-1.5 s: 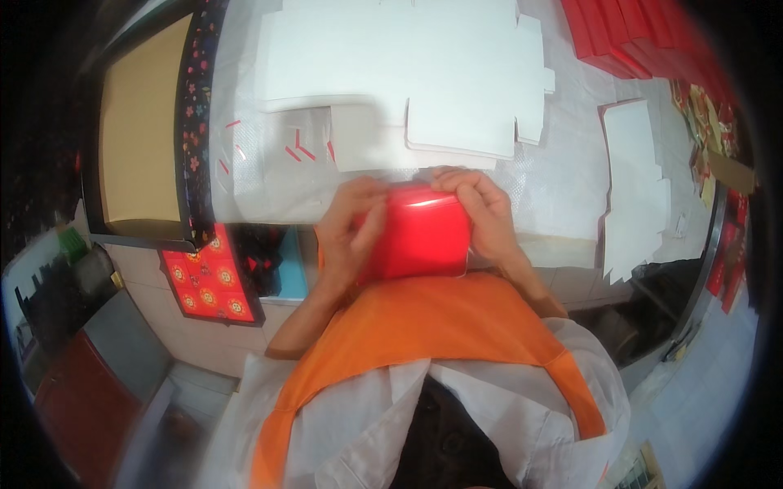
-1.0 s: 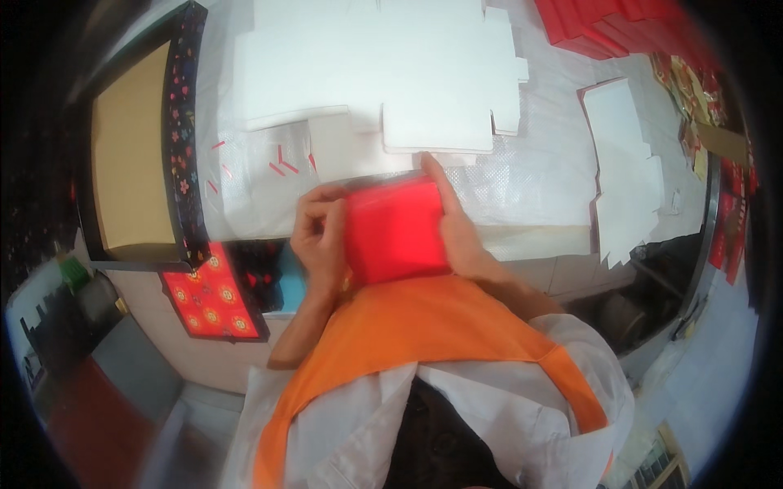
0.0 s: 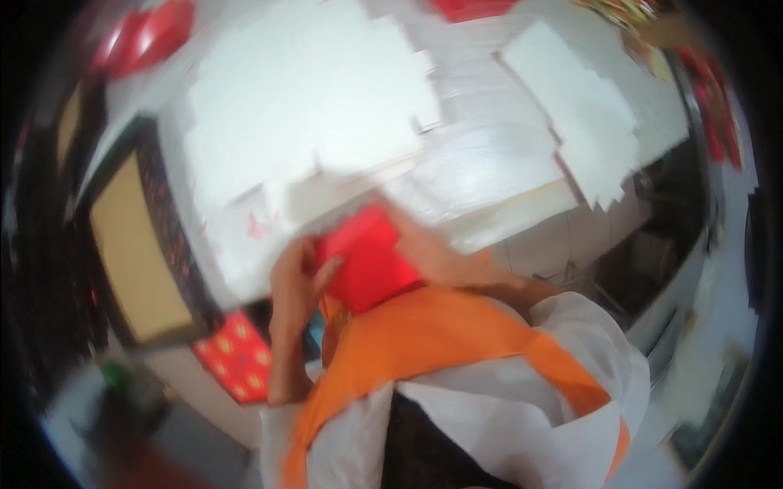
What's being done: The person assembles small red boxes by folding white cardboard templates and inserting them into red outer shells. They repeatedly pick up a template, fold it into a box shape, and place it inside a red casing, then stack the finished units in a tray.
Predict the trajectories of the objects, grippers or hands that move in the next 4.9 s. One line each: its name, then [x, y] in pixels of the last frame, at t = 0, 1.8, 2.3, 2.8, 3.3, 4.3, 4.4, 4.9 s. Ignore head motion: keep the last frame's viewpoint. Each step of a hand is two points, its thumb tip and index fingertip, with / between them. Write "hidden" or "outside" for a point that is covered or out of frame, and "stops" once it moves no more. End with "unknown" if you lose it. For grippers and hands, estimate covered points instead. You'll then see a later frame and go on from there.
small red box: [365, 259] hidden hidden [339, 99] [341, 68] [296, 107] [293, 107] [301, 90]
mooncake in clear wrapper: hidden [602, 58] [602, 58] [602, 58] [609, 62] [391, 70] [378, 70] hidden
brown cardboard carton of mooncakes: [667, 27] outside outside hidden hidden hidden hidden hidden
right hand: [389, 245]/[375, 205] [624, 7]/[634, 23] [629, 30]/[630, 40] [626, 21]/[627, 26] [612, 58]/[621, 58] [399, 15]/[386, 2] [378, 21]/[367, 11] [347, 32]/[343, 9]

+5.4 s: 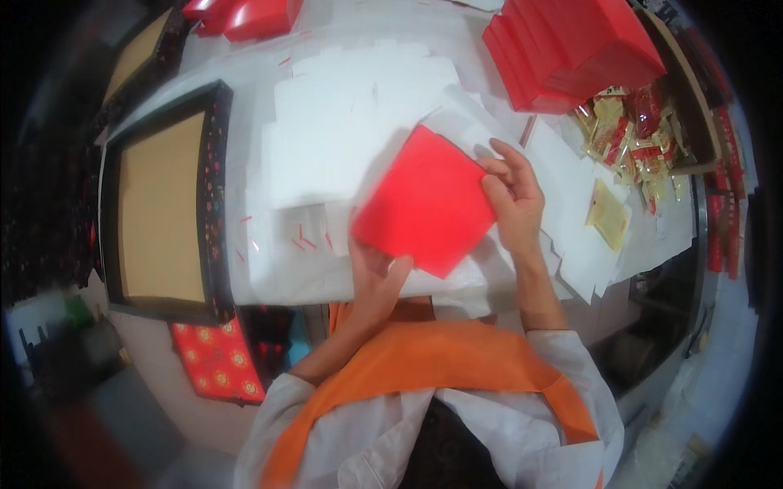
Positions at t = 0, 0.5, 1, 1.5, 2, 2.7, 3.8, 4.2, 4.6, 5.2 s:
small red box: [426, 202] [419, 302] [416, 289] [420, 293] [420, 297] [370, 274] [188, 137] stops
left hand: [394, 252]/[354, 211] [372, 279]/[373, 273] [398, 266]/[382, 248] [395, 265]/[395, 256] [390, 270]/[394, 265] [361, 305]/[404, 258] [229, 170]/[207, 154] [288, 177]/[260, 164] [281, 171]/[268, 157] [191, 163]/[195, 150]
right hand: [480, 185]/[488, 147] [458, 264]/[453, 262] [464, 256]/[468, 244] [460, 255]/[454, 253] [460, 258]/[453, 260] [440, 163]/[433, 173] [431, 146]/[428, 130] [446, 168]/[451, 136] [444, 168]/[449, 136] [509, 136]/[519, 113]

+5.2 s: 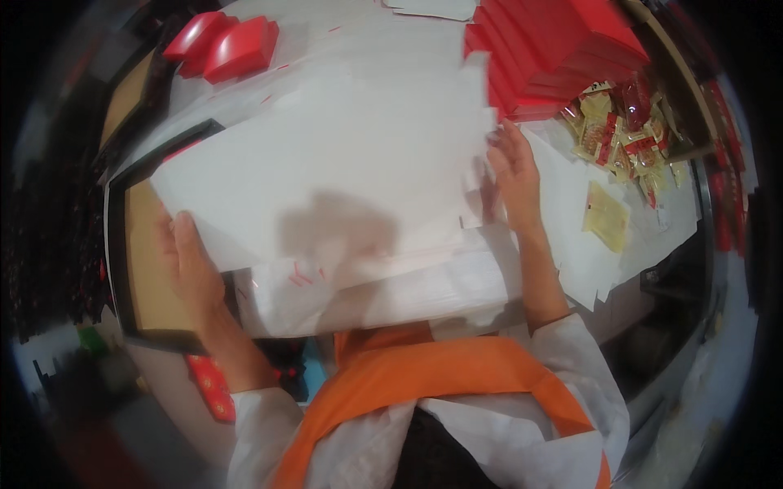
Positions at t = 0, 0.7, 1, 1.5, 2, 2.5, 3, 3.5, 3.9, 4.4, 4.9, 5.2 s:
small red box (foldable template, white inside): [343, 165] [397, 262] [394, 267] [388, 272] [384, 280] [382, 280] [386, 282] [382, 283] [381, 280] [378, 288] [377, 279] [378, 235]
left hand: [188, 213]/[191, 199] [371, 264]/[358, 252] [376, 265]/[361, 258] [379, 275]/[366, 271] [388, 280]/[387, 267] [383, 282]/[383, 267] [382, 280]/[382, 270] [378, 278]/[379, 270] [379, 274]/[377, 265] [381, 276]/[382, 268] [379, 262]/[378, 251] [334, 235]/[289, 203]
right hand: [491, 152]/[500, 126] [459, 236]/[448, 212] [450, 232]/[433, 219] [432, 249]/[413, 232] [424, 255]/[402, 237] [421, 254]/[401, 240] [421, 254]/[401, 239] [420, 260]/[399, 243] [420, 262]/[403, 239] [421, 272]/[401, 247] [422, 277]/[406, 233] [432, 259]/[449, 199]

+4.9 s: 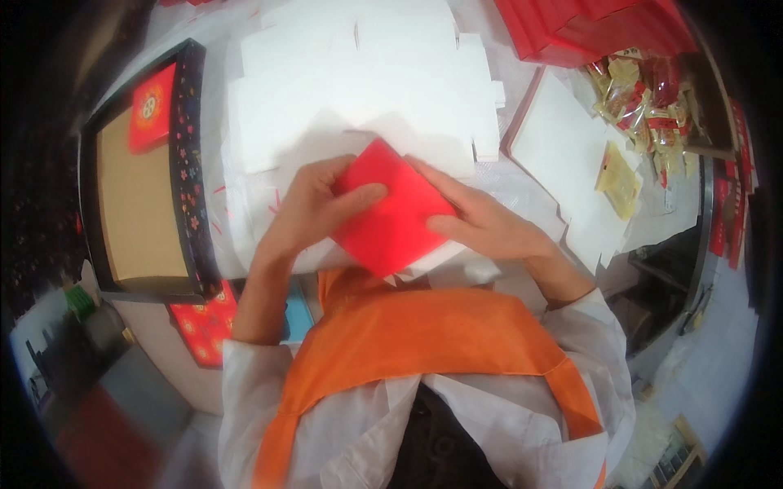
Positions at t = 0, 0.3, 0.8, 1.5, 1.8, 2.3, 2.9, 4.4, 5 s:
small red box (foldable template, white inside): [389, 209] [390, 156] [408, 258] [409, 255] [411, 252] [408, 256] [406, 258] [403, 251] [411, 256]
left hand: [379, 191]/[378, 178] [327, 155]/[272, 114] [381, 258]/[352, 207] [386, 235]/[361, 218] [384, 230]/[373, 213] [378, 232]/[378, 223] [379, 234]/[376, 227] [380, 219]/[371, 215] [409, 241]/[411, 220]
right hand: [430, 212]/[414, 158] [444, 192]/[467, 126] [465, 214]/[447, 191] [460, 213]/[466, 201] [448, 210]/[446, 194] [443, 214]/[435, 211] [440, 219]/[426, 217] [442, 211]/[423, 208] [429, 205]/[419, 205]

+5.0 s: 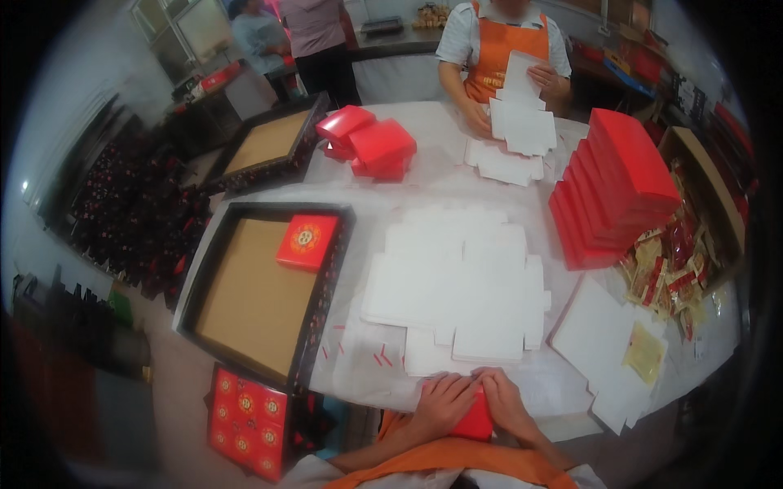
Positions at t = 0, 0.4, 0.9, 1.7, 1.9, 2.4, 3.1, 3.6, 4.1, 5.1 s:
small red box (foldable template, white inside): [467, 412] [456, 410] [451, 411] [451, 410] [451, 410] [448, 412] [449, 358] [433, 303] [436, 303] [485, 354]
yellow mooncake packet: [645, 353] [645, 353] [645, 353] [645, 353] [645, 353] [645, 353] [645, 353] [632, 334] [540, 299] hidden
left hand: [469, 401]/[474, 385] [478, 401]/[476, 393] [474, 401]/[472, 395] [477, 402]/[475, 396] [476, 404]/[475, 398] [471, 406]/[471, 401] [420, 343]/[411, 330] [406, 294]/[386, 273] [409, 296]/[391, 270] [452, 375]/[427, 352]
right hand: [488, 378]/[481, 378] [496, 384]/[482, 382] [487, 391]/[478, 384] [487, 389]/[474, 382] [487, 392]/[476, 384] [482, 402]/[476, 395] [535, 348]/[547, 320] [627, 360]/[643, 324] [547, 327]/[545, 283] [535, 333]/[532, 312]

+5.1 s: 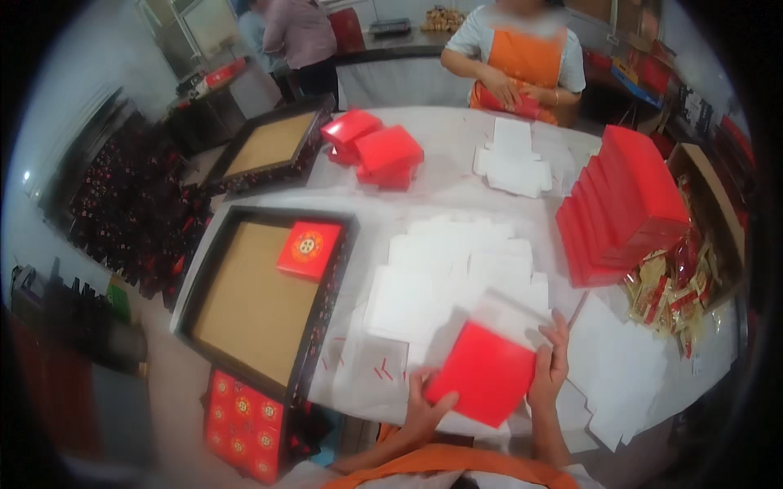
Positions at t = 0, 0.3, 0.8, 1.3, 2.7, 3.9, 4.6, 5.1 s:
small red box (foldable template, white inside): [485, 373] [469, 420] [465, 435] [458, 434] [458, 438] [460, 439] [374, 381] [289, 304]
left hand: [451, 393]/[426, 369] [439, 441]/[428, 417] [456, 434]/[441, 397] [435, 408]/[432, 408] [429, 409]/[435, 406] [435, 423]/[439, 425] [381, 426]/[375, 357] [302, 327]/[280, 297]
right hand: [536, 354]/[534, 333] [524, 388]/[525, 371] [506, 408]/[500, 406] [509, 404]/[490, 408] [488, 404]/[478, 404] [489, 428]/[481, 423] [460, 319]/[441, 310] [494, 327]/[486, 326]

